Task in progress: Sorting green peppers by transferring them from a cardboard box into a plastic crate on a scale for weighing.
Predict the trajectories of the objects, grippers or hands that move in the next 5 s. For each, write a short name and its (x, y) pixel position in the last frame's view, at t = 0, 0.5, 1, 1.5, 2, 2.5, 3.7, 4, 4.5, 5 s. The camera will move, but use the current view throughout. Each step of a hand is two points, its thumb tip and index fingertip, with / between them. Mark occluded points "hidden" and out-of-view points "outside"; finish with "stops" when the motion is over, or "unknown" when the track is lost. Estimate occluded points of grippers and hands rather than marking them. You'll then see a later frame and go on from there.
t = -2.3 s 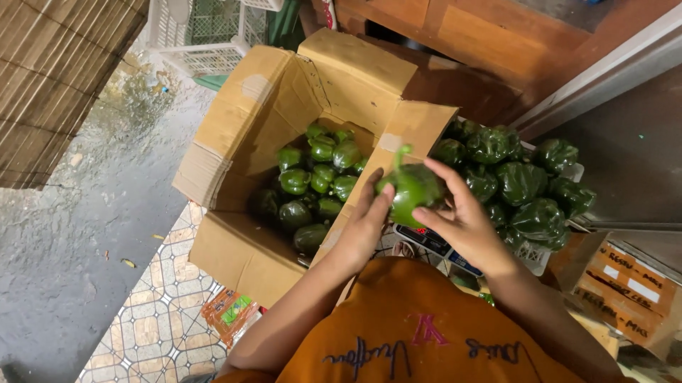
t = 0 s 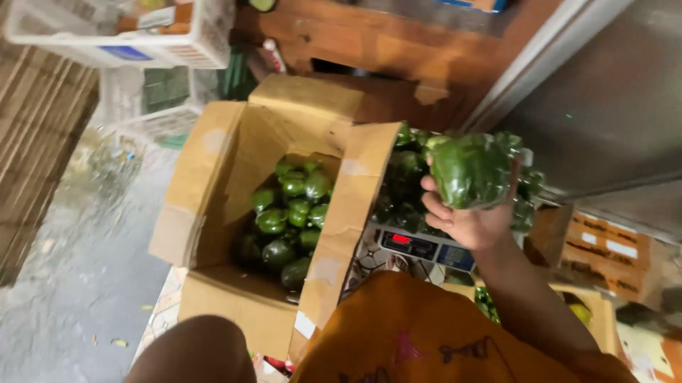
green bell pepper: (471, 170) (562, 159) (519, 155) (500, 162) (499, 160) (502, 157) (498, 153) stops
cardboard box flap with orange tape: (346, 218) (358, 203) (307, 198) (307, 202) (307, 200) (308, 203) (334, 198) (333, 203) (339, 177) (338, 191)
right hand: (518, 163)/(429, 158) (562, 175)/(570, 138) (506, 178)/(534, 144) (489, 171)/(517, 143) (489, 166)/(517, 142) (491, 162)/(512, 145) (340, 210)/(328, 208) (339, 221)/(338, 217) (325, 223)/(347, 219) (331, 216)/(333, 218)

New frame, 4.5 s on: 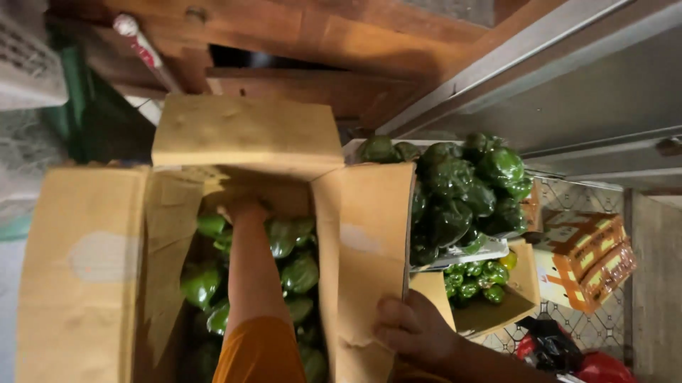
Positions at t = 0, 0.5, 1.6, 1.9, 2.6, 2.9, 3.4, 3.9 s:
green bell pepper: hidden (283, 241) outside outside outside outside outside outside
cardboard box flap with orange tape: (373, 261) (375, 280) (315, 319) stops
left hand: (271, 211)/(252, 210) (297, 252)/(251, 222) outside/(469, 354) outside outside/(498, 364) outside outside outside/(531, 375)
right hand: (375, 334)/(415, 326) (379, 321)/(378, 317) (561, 348)/outside outside/(514, 330) outside/(520, 330) outside/(616, 308) outside/(665, 317) outside/(661, 289)

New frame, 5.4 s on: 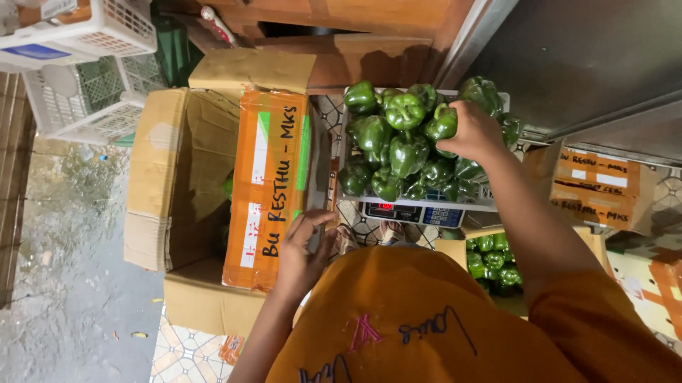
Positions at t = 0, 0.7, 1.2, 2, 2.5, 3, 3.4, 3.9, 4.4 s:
green bell pepper: (444, 123) (468, 128) (463, 125) (471, 121) stops
green bell pepper: hidden hidden hidden hidden hidden hidden hidden (192, 135) (260, 175)
cardboard box flap with orange tape: (266, 189) (266, 189) (266, 189) (276, 180) (306, 180) (349, 182) (318, 168) (304, 173) (259, 183)
left hand: (333, 229)/(335, 213) (337, 227)/(338, 212) (330, 229)/(330, 214) (243, 224)/(226, 217) (224, 204)/(238, 206) (265, 144)/(263, 140) (263, 141)/(264, 136) (207, 155)/(185, 125) (254, 215)/(201, 161)
right hand: (431, 146)/(453, 109) (456, 150)/(474, 108) (455, 149)/(469, 107) (401, 133)/(402, 102) (304, 214)/(285, 200) (345, 202)/(336, 203) (290, 203)/(292, 191) (294, 210)/(261, 198) (278, 188)/(255, 128)

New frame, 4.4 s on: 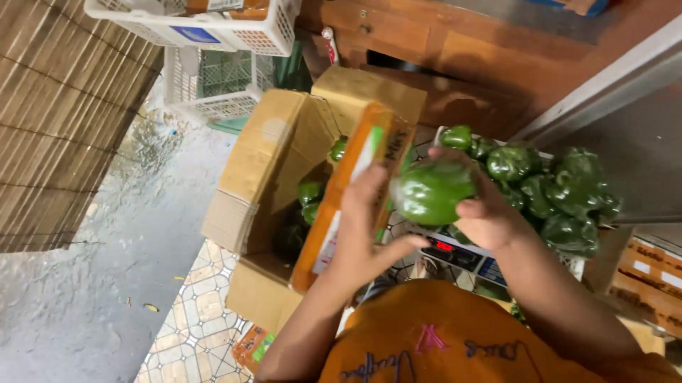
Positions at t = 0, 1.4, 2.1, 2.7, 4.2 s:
green bell pepper: (432, 193) (595, 279) (565, 265) (566, 264) (561, 259)
cardboard box flap with orange tape: (350, 197) (350, 197) (350, 197) (350, 197) (405, 193)
left hand: (428, 228)/(395, 168) (444, 243)/(442, 217) (438, 250)/(441, 228) (414, 243)/(414, 221) (348, 154)/(343, 156)
right hand: (457, 210)/(431, 149) (568, 282)/(613, 278) (544, 275)/(592, 257) (546, 276)/(591, 257) (383, 241)/(395, 245)

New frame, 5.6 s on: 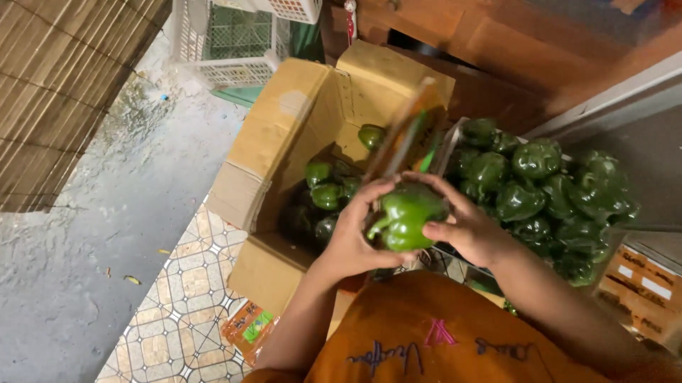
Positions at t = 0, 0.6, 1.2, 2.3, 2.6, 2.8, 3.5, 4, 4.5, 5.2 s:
green bell pepper: (409, 217) (430, 214) (469, 221) (525, 219) (521, 212) (497, 212) (494, 242) (489, 233) (463, 241) (534, 252)
left hand: (409, 255)/(384, 178) (383, 209)/(446, 238) (474, 277)/(434, 196) (449, 245)/(447, 217) (442, 241)/(441, 221) (422, 224)/(453, 231) (493, 281)/(459, 200) (470, 254)/(459, 208) (455, 264)/(445, 217) (436, 255)/(438, 240)
right hand: (429, 228)/(407, 166) (447, 248)/(452, 186) (469, 254)/(478, 181) (557, 220)/(474, 201) (532, 209)/(468, 202) (533, 226)/(497, 185) (497, 285)/(515, 213) (496, 258)/(533, 230) (442, 276)/(470, 214) (573, 247)/(512, 240)

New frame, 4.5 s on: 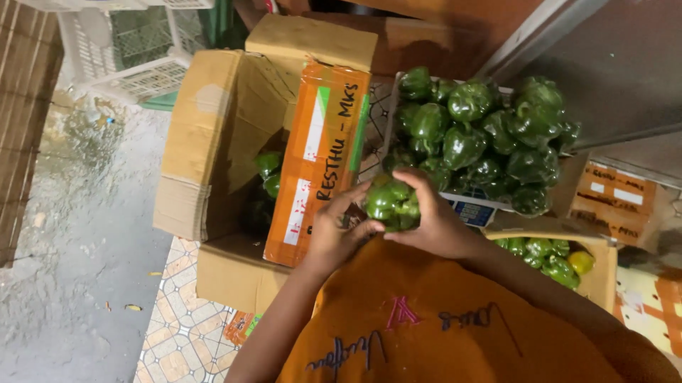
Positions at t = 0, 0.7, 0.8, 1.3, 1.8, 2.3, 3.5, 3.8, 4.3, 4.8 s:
green bell pepper: (392, 202) (476, 193) (473, 189) (454, 186) (491, 128) (488, 126) (496, 125) stops
cardboard box flap with orange tape: (319, 163) (319, 163) (319, 163) (319, 163) (319, 163) (319, 163) (325, 159) (356, 151) (369, 155) (362, 142)
left hand: (387, 226)/(368, 183) (374, 221)/(374, 206) (381, 219)/(381, 205) (389, 226)/(386, 210) (385, 229)/(383, 212) (389, 230)/(382, 217) (282, 216)/(265, 215) (318, 240)/(323, 242) (321, 160)/(316, 151) (350, 165)/(344, 144)
right hand: (382, 240)/(395, 173) (510, 180)/(453, 187) (505, 173)/(449, 188) (489, 164)/(425, 181) (480, 152)/(505, 106) (477, 148)/(502, 103) (430, 183)/(437, 151) (359, 207)/(331, 216) (363, 225)/(365, 222) (366, 230)/(372, 232)

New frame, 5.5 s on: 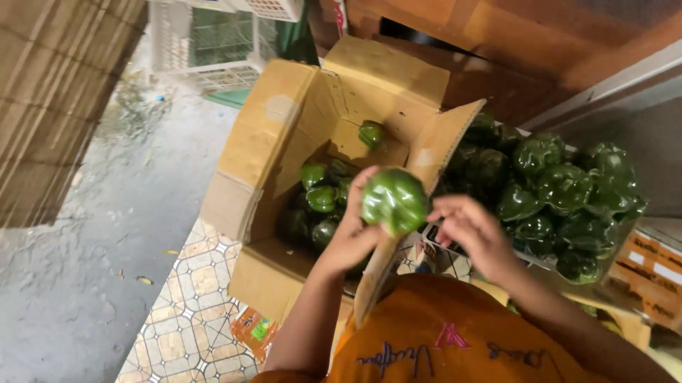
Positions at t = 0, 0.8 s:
green bell pepper: (394, 201) (536, 237)
left hand: (394, 226)/(378, 165) (473, 231)/(500, 236)
right hand: (450, 224)/(432, 204) (515, 272)/(571, 193)

